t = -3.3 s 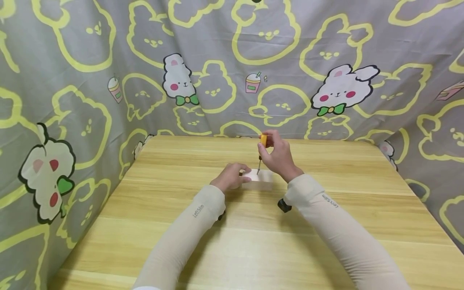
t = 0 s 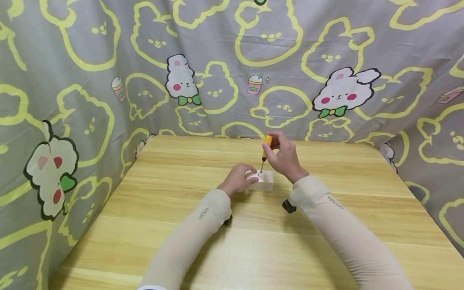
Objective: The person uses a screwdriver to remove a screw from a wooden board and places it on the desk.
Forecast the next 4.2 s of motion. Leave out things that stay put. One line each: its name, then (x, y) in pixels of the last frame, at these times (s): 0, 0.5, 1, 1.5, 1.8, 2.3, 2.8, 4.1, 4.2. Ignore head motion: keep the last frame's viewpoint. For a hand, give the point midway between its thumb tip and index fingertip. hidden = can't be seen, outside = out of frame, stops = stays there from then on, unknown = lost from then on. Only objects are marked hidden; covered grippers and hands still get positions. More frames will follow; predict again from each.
yellow-handled screwdriver: (266, 151) (268, 151) (270, 149) (278, 147) (285, 148) (293, 152) (298, 158) (307, 169) (307, 169)
right hand: (266, 139) (268, 139) (270, 138) (277, 137) (285, 139) (296, 152) (305, 163) (313, 176) (314, 176)

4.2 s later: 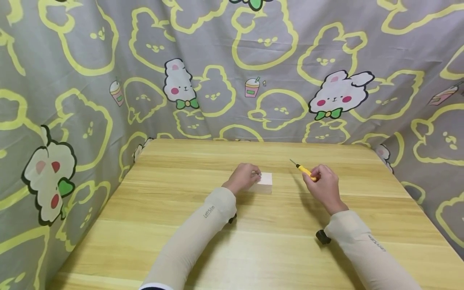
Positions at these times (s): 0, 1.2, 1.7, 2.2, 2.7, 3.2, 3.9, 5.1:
yellow-handled screwdriver: (304, 170) (305, 170) (305, 170) (305, 170) (307, 172) (308, 174) (307, 178) (304, 182)
left hand: (262, 179) (261, 177) (262, 174) (249, 170) (235, 167) (230, 176) (228, 185) (225, 189)
right hand: (311, 177) (312, 177) (312, 176) (312, 177) (314, 178) (314, 181) (313, 184) (310, 190)

